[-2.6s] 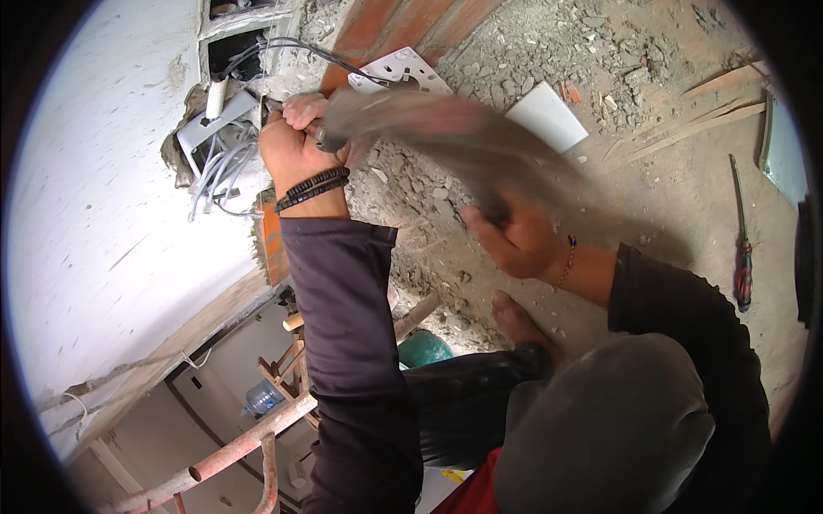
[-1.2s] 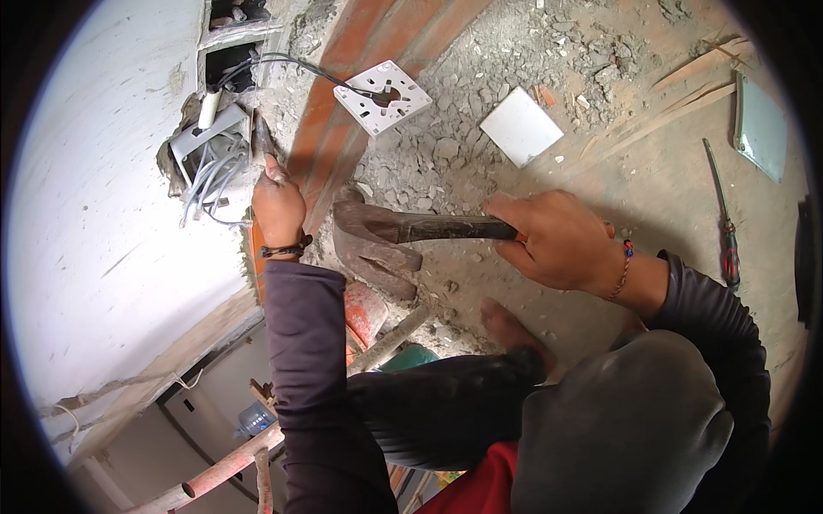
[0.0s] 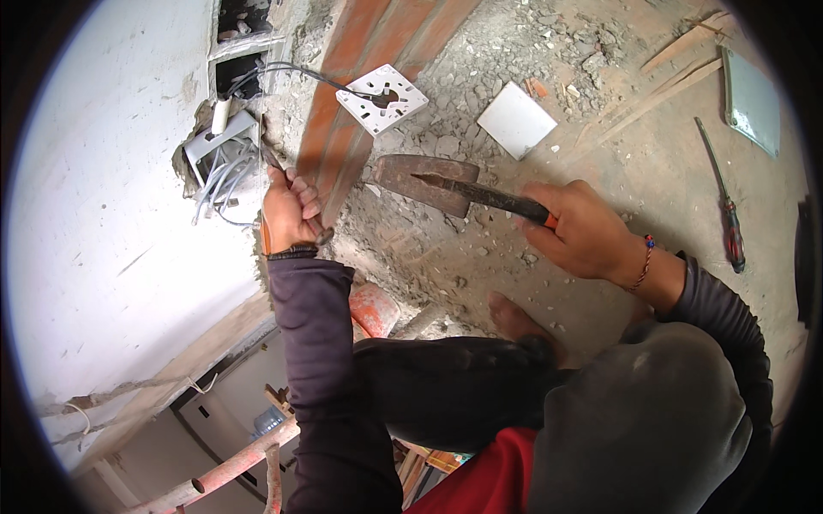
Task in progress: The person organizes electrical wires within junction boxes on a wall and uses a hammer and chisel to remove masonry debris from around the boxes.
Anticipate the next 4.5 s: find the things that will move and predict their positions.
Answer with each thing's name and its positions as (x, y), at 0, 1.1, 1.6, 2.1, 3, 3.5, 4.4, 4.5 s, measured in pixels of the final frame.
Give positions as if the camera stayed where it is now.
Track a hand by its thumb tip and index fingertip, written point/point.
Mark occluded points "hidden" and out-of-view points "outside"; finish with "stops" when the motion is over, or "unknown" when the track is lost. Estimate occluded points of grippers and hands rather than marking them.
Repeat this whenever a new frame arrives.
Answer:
claw hammer with orange handle: (465, 191) (503, 159) (506, 155) (497, 139) (510, 133) (640, 147) (453, 108) (477, 108)
steel chisel: (291, 184) (291, 192) (301, 178) (313, 187) (317, 127) (313, 107) (308, 118) (324, 140)
left hand: (271, 167)/(292, 173) (267, 166)/(287, 173) (274, 156)/(293, 157) (287, 161)/(304, 166) (285, 105)/(292, 118) (288, 90)/(291, 100) (295, 111)/(291, 111) (308, 128)/(302, 134)
right hand: (529, 227)/(531, 220) (553, 210)/(555, 207) (550, 205)/(556, 202) (542, 196)/(547, 193) (535, 202)/(543, 203) (506, 190)/(517, 198) (466, 197)/(473, 198) (479, 205)/(484, 204)

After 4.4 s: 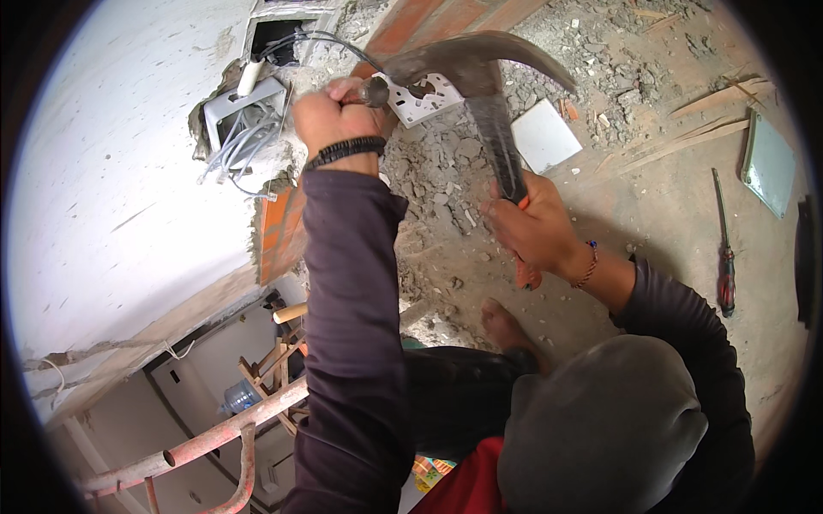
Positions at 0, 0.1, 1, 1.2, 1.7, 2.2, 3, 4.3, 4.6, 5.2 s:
claw hammer with orange handle: (490, 116) (513, 120) (521, 137) (522, 134) (533, 139) (477, 125) (535, 130) (563, 137) (565, 132) (575, 227)
steel chisel: (337, 98) (351, 123) (328, 144) (318, 147) (331, 123) (330, 79) (342, 114) (359, 155) (335, 134) (427, 257)
left hand: (325, 89)/(321, 88) (336, 109)/(329, 114) (311, 113)/(312, 126) (319, 118)/(325, 132) (308, 84)/(306, 101) (320, 63)/(318, 68) (328, 96)/(333, 108) (337, 124)/(342, 141) (309, 93)/(314, 114) (440, 258)/(434, 260)
right hand: (488, 205)/(495, 207) (499, 215)/(505, 215) (522, 228)/(526, 229) (524, 227)/(527, 227) (528, 229)/(536, 231) (489, 208)/(501, 212) (510, 228)/(527, 233) (534, 228)/(546, 238) (540, 227)/(554, 234) (629, 230)/(626, 219)

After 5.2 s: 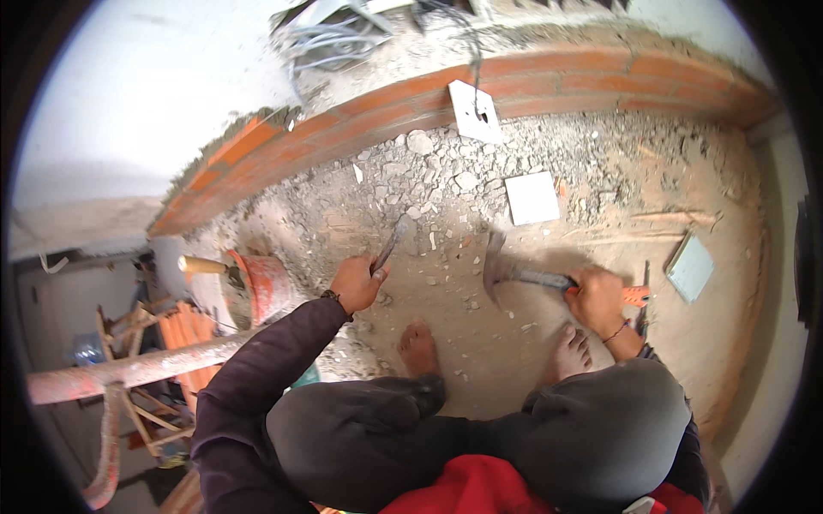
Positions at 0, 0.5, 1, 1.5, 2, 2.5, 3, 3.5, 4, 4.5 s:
steel chisel: (379, 261) (404, 262) (421, 282) stops
bundle of gray network cables: (328, 49) (328, 49) (327, 48) (346, 40) (359, 51) (348, 61) (361, 50) (328, 71) (293, 114) (282, 107)
white plastic junction box: (321, 13) (321, 13) (321, 13) (340, 13) (343, 23) (332, 36) (347, 30) (337, 33) (326, 36) (326, 36)
left hand: (384, 269)/(374, 270) (399, 236)/(387, 233) (372, 66)/(365, 56) (366, 71)/(357, 53) (365, 69)/(358, 48) (368, 74)/(351, 49) (350, 68)/(350, 41) (364, 73)/(366, 53) (307, 109)/(332, 78) (349, 127)/(344, 113)
right hand: (572, 289)/(573, 280) (561, 297)/(568, 284) (421, 8)/outside outside (417, 3)/(455, 12) (393, 13)/(417, 14) (420, 9)/(461, 10) (375, 50)/(387, 25) (396, 85)/(385, 66) (398, 89)/(378, 62)

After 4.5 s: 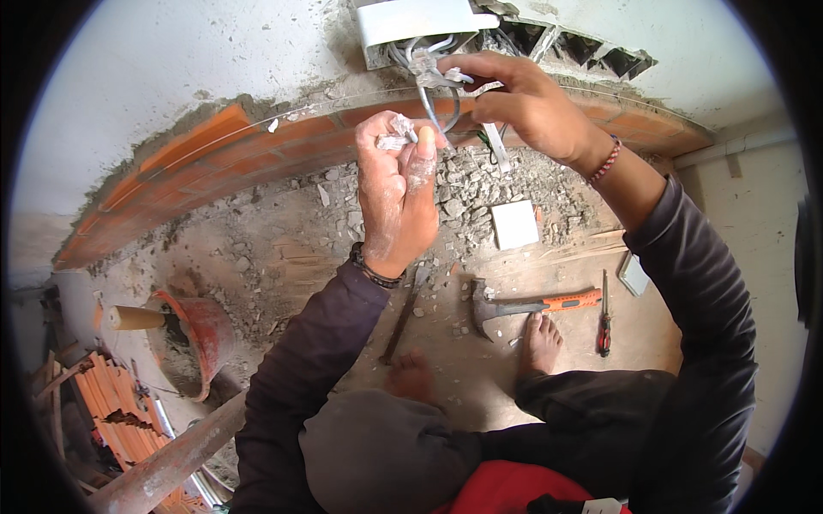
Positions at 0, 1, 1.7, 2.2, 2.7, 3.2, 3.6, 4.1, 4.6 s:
bundle of gray network cables: (427, 90) (430, 97) (412, 76) (412, 72) (419, 82) (403, 88) (431, 75) (408, 95) (388, 96)
left hand: (427, 140)/(412, 122) (419, 144)/(398, 126) (427, 124)/(371, 63) (445, 96)/(354, 41) (419, 101)/(350, 63) (422, 104)/(359, 64) (425, 105)/(359, 66) (406, 117)/(353, 79) (375, 113)/(337, 76)
right hand: (480, 112)/(446, 75) (472, 90)/(464, 76) (463, 100)/(462, 78) (465, 36)/(470, 47) (521, 90)/(524, 99) (447, 112)/(429, 84) (460, 93)/(449, 75) (475, 74)/(452, 76) (512, 109)/(482, 100)

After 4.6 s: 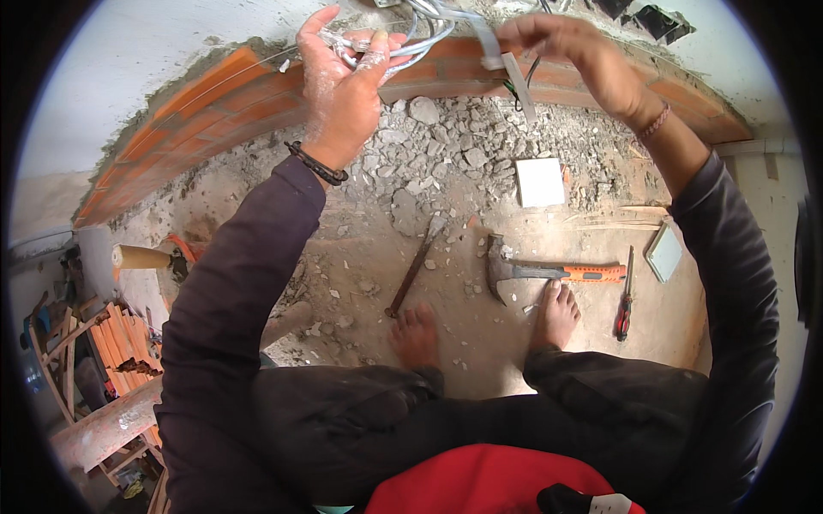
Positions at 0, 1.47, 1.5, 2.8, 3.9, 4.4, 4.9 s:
bundle of gray network cables: (405, 35) (424, 17) (426, 17) (403, 25) (402, 20) (396, 21) (390, 21)
left hand: (384, 45)/(346, 11) (408, 15)/outside (409, 15)/outside (353, 23)/outside (342, 20)/outside (337, 21)/outside (333, 21)/outside
right hand: (535, 47)/(504, 38) outside outside outside outside outside outside

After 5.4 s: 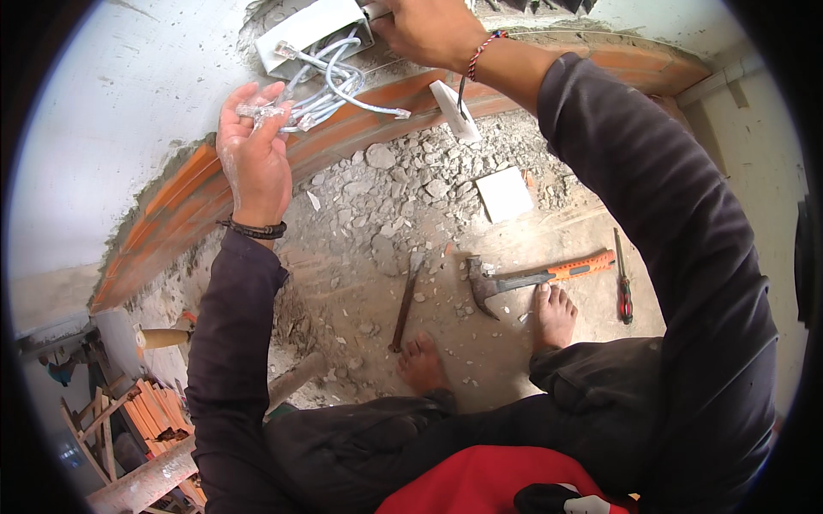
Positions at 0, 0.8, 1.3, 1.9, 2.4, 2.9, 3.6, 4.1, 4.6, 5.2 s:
white socket plate on black cable: (454, 112) (454, 112) (454, 112) (454, 112) (454, 112) (454, 112) (454, 112) (432, 114) (482, 144) (478, 145)
bundle of gray network cables: (319, 91) (325, 86) (329, 76) (325, 90) (323, 95) (319, 96) (319, 98) (318, 101) (353, 79) (326, 78)
white plastic junction box: (311, 32) (311, 32) (311, 32) (309, 42) (314, 46) (310, 47) (305, 52) (303, 51) (320, 29) (301, 40)
left hand: (278, 109)/(256, 83) (295, 108)/(273, 84) (276, 83)/(248, 52) (282, 80)/(292, 33) (282, 88)/(293, 40) (281, 88)/(290, 37) (277, 90)/(286, 41) (280, 94)/(278, 45) (300, 53)/(276, 22) (509, 201)/(428, 119)
right hand: (390, 21)/(384, 11) (392, 30)/(376, 8) (377, 27)/(366, 9) (383, 19)/(382, 11) outside/(389, 13) outside/(384, 13) (391, 3)/(388, 23) (439, 97)/(446, 93) (489, 91)/(467, 102) (471, 100)/(449, 116)

